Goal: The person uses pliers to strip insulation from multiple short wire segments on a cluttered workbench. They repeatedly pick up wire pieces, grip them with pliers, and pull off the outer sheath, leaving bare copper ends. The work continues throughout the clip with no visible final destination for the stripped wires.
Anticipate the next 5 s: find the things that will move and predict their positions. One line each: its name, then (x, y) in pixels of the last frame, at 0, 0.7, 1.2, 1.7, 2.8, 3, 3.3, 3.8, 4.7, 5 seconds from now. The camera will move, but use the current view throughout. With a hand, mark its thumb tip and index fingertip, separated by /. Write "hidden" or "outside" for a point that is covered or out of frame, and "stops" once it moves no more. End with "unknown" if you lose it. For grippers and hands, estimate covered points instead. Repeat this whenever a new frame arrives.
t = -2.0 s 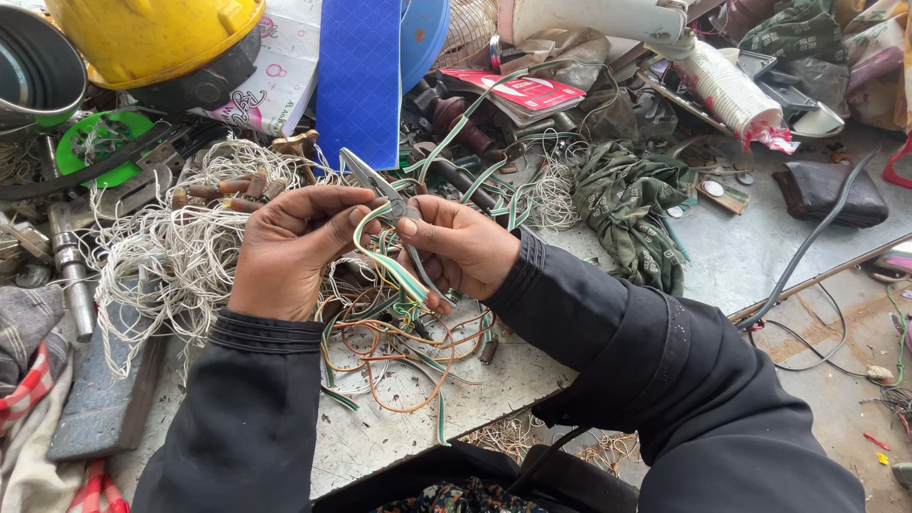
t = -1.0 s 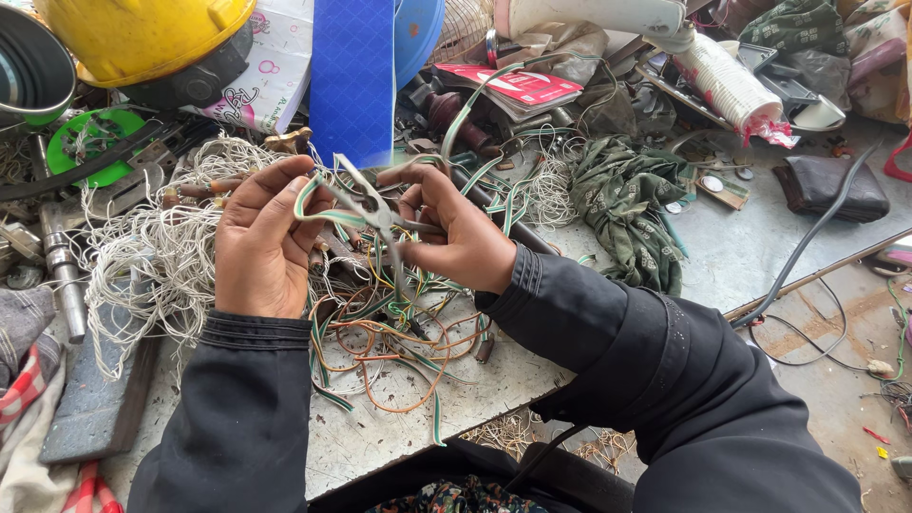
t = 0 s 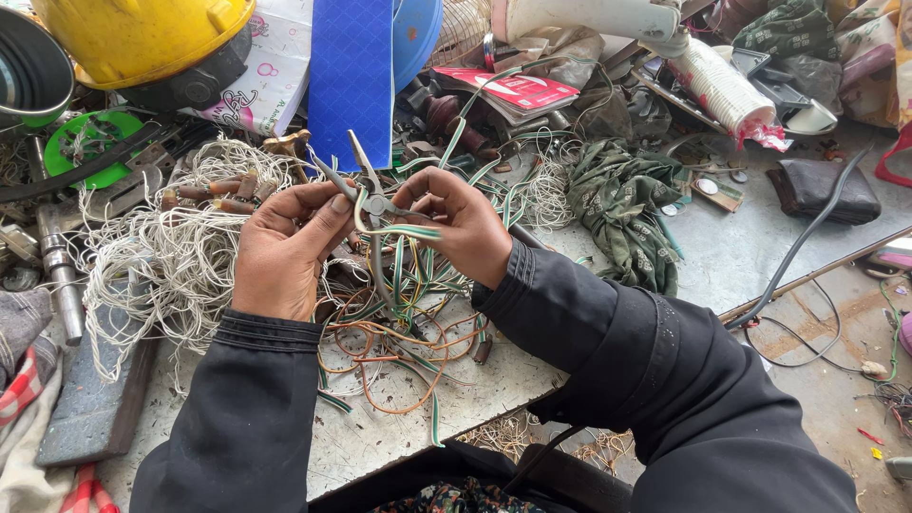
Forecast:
metal needle-nose pliers: (373, 204) (374, 197) (377, 189) (383, 187) (385, 197) (379, 199) (373, 219) (380, 212) (370, 199) (377, 192)
green and white ribbon wire with brown ends: (388, 229) (436, 219) (434, 170) (414, 138) (403, 171) (400, 172) (407, 169) (405, 169) (400, 160) (394, 145)
left hand: (339, 203)/(343, 185) (348, 208)/(337, 187) (353, 209)/(341, 181) (362, 207)/(359, 198) (359, 210)/(348, 193) (360, 212)/(340, 178) (366, 236)/(370, 190) (339, 210)/(334, 187) (325, 194)/(325, 178) (333, 198)/(334, 177)
right hand: (400, 228)/(400, 207) (378, 307)/(377, 159) (412, 251)/(383, 147) (398, 209)/(392, 156) (390, 224)/(403, 201) (392, 234)/(393, 218) (390, 254)/(382, 232) (397, 254)/(392, 235) (377, 269)/(383, 208) (384, 268)/(395, 197)

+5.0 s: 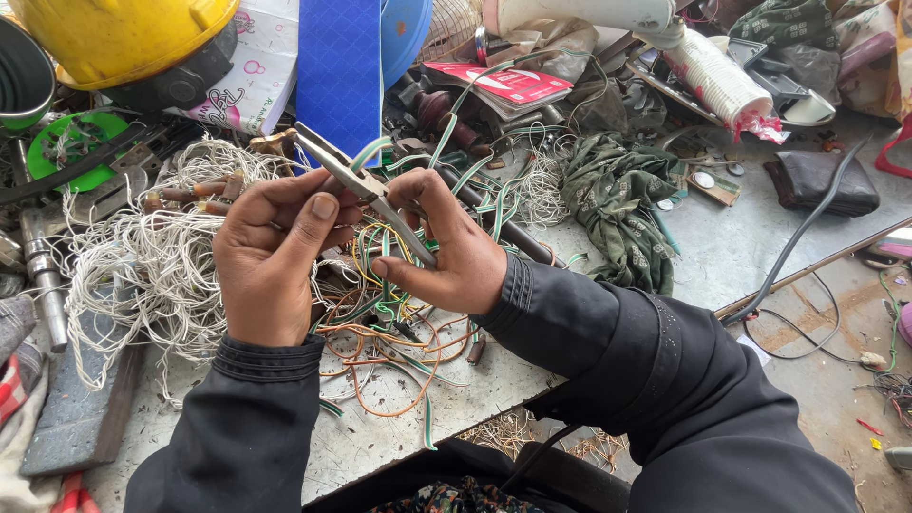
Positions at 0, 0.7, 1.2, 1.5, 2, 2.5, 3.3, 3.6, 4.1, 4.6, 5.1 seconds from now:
metal needle-nose pliers: (368, 192) (381, 198) (374, 199) (375, 206) (377, 198) (378, 191) (394, 197) (397, 193) (402, 157) (461, 101) (540, 117)
green and white ribbon wire with brown ends: (385, 144) (410, 154) (403, 158) (403, 167) (409, 165) (400, 142) (399, 168) (402, 163) hidden hidden hidden
green and white ribbon wire with brown ends: hidden hidden hidden hidden hidden hidden hidden hidden hidden (345, 199) (318, 177)
left hand: (322, 199)/(323, 177) (345, 213)/(340, 188) (333, 203)/(337, 181) (336, 208)/(334, 184) (352, 216)/(342, 194) (356, 210)/(339, 190) (367, 225)/(364, 203) (328, 202)/(320, 179) (170, 161)/(68, 143) (334, 210)/(328, 181) (352, 211)/(350, 193)
right hand: (376, 269)/(387, 197) (375, 290)/(409, 211) (393, 268)/(403, 212) (393, 277)/(409, 220) (378, 272)/(402, 208) (386, 229)/(381, 182) (385, 236)/(389, 230) (395, 220)/(396, 205) (416, 174)/(408, 181) (479, 119)/(454, 128) (548, 137)/(531, 149)

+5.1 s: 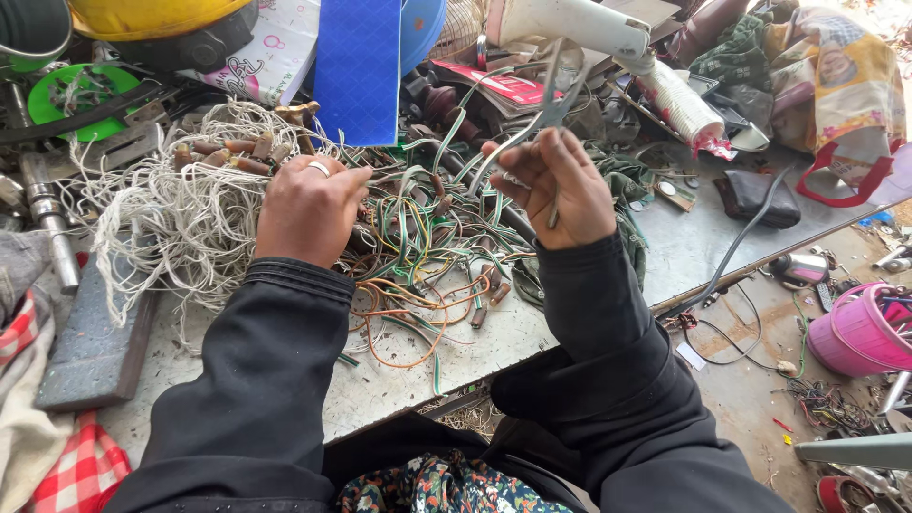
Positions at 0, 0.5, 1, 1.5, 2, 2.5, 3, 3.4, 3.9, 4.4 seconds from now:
metal needle-nose pliers: (553, 114) (419, 92) (401, 137) (394, 141) (394, 142) (366, 171) (359, 182) (362, 161) (362, 170) (370, 173)
green and white ribbon wire with brown ends: (346, 147) (322, 119) (339, 128) (351, 172) (339, 169) (342, 109) (381, 132) (381, 113) (387, 132) (386, 135)
left hand: (367, 186)/(367, 169) (256, 117)/(254, 121) (271, 120)/(281, 124) (368, 177)/(370, 146) (362, 172)/(358, 159) (272, 117)/(271, 111) (325, 141)/(325, 138) (331, 145)/(326, 144) (326, 148)/(318, 154) (349, 158)/(328, 137)
right hand: (558, 133)/(543, 142) (433, 106)/(418, 116) (415, 154)/(405, 151) (407, 154)/(391, 152) (407, 154)/(386, 150) (381, 188)/(359, 189) (381, 191)/(348, 191) (383, 207)/(356, 180) (379, 205)/(367, 198) (370, 204)/(368, 197)

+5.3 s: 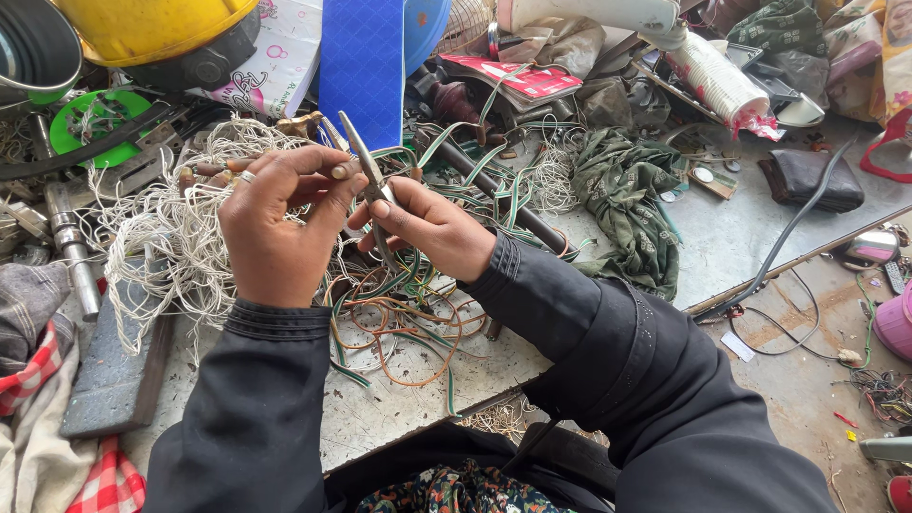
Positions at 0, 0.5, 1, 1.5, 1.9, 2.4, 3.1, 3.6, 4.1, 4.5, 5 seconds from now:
metal needle-nose pliers: (378, 191) (375, 186) (378, 185) (373, 180) (373, 182) (374, 185) (381, 184) (391, 183) (389, 184) (375, 204) (390, 174)
green and white ribbon wire with brown ends: (395, 150) (394, 147) (397, 137) (393, 142) (396, 148) (398, 150) (401, 152) (407, 141) (403, 162) (385, 173) (344, 153)
left hand: (357, 177)/(340, 158) (355, 175)/(337, 154) (356, 174)/(339, 152) (353, 173)/(334, 151) (350, 172)/(332, 151) (353, 175)/(334, 154) (360, 179)/(344, 158) (373, 185)/(349, 162) (360, 172)/(352, 154) (261, 144)/(291, 147) (281, 147)/(283, 133)
right hand: (383, 204)/(360, 202) (373, 241)/(365, 206) (378, 215)/(363, 208) (378, 207)/(362, 203) (385, 202)/(363, 199) (381, 208)/(365, 207) (373, 218)/(366, 216) (366, 218)/(372, 215) (375, 214)/(396, 228) (380, 229)/(388, 256) (385, 195)/(345, 184)

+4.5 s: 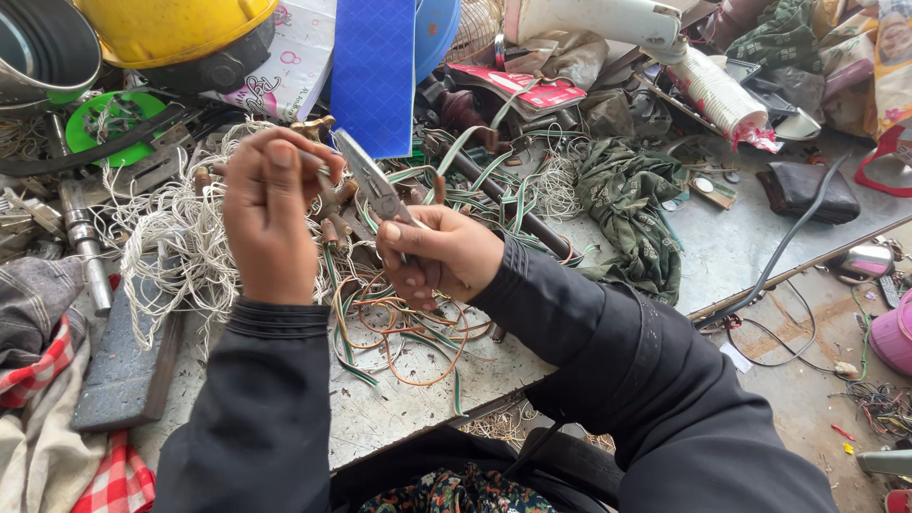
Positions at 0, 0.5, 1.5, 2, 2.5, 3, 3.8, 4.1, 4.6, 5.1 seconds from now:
metal needle-nose pliers: (388, 204) (402, 175) (377, 206) (389, 191) (384, 193) (383, 192) (401, 178) (415, 182) (399, 186) (399, 192)
green and white ribbon wire with brown ends: (399, 174) (358, 154) (397, 99) (425, 184) (421, 184) (422, 178) (436, 141) (446, 128) (428, 177) (424, 183)
left hand: (281, 142)/(308, 146) (299, 146)/(300, 132) (325, 154)/(315, 134) (369, 177)/(370, 160) (357, 173)/(362, 162) (355, 170)/(360, 162) (389, 186)/(376, 162) (391, 189)/(371, 166) (371, 186)/(361, 164) (372, 182)/(362, 159)
right hand: (392, 229)/(398, 256) (397, 196)/(357, 184) (377, 239)/(351, 205) (387, 223)/(366, 200) (388, 227)/(358, 197) (388, 225)/(357, 198) (388, 206)/(373, 189) (382, 229)/(384, 202) (390, 208)/(395, 230) (392, 212)/(391, 229)

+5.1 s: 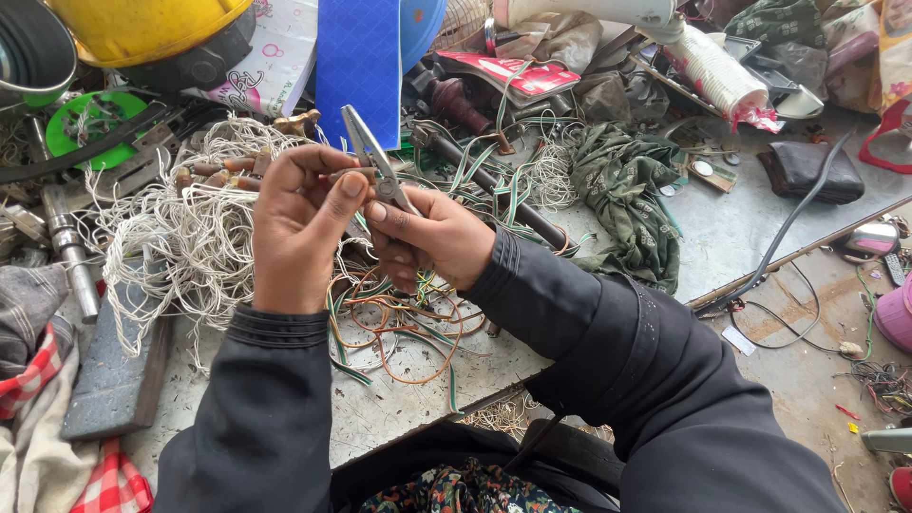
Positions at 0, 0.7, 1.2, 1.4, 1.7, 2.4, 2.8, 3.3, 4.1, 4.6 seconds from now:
green and white ribbon wire with brown ends: (410, 174) (407, 173) (405, 149) (408, 117) (416, 105) (410, 123) (414, 114) (409, 173) hidden hidden
left hand: (356, 175)/(345, 151) (357, 178)/(358, 161) (363, 182)/(345, 183) (353, 179)/(350, 202) (343, 179)/(374, 201) (376, 180)/(356, 178) (326, 174)/(370, 204) (333, 166)/(362, 222) (350, 172)/(364, 217) (364, 177)/(352, 200)
right hand: (379, 205)/(379, 223) (370, 211)/(365, 219) (373, 203)/(360, 207) (372, 205)/(369, 193) (387, 200)/(385, 179) (381, 194)/(386, 183) (378, 204)/(383, 191) (380, 204)/(373, 220) (382, 203)/(369, 226) (381, 197)/(374, 202)

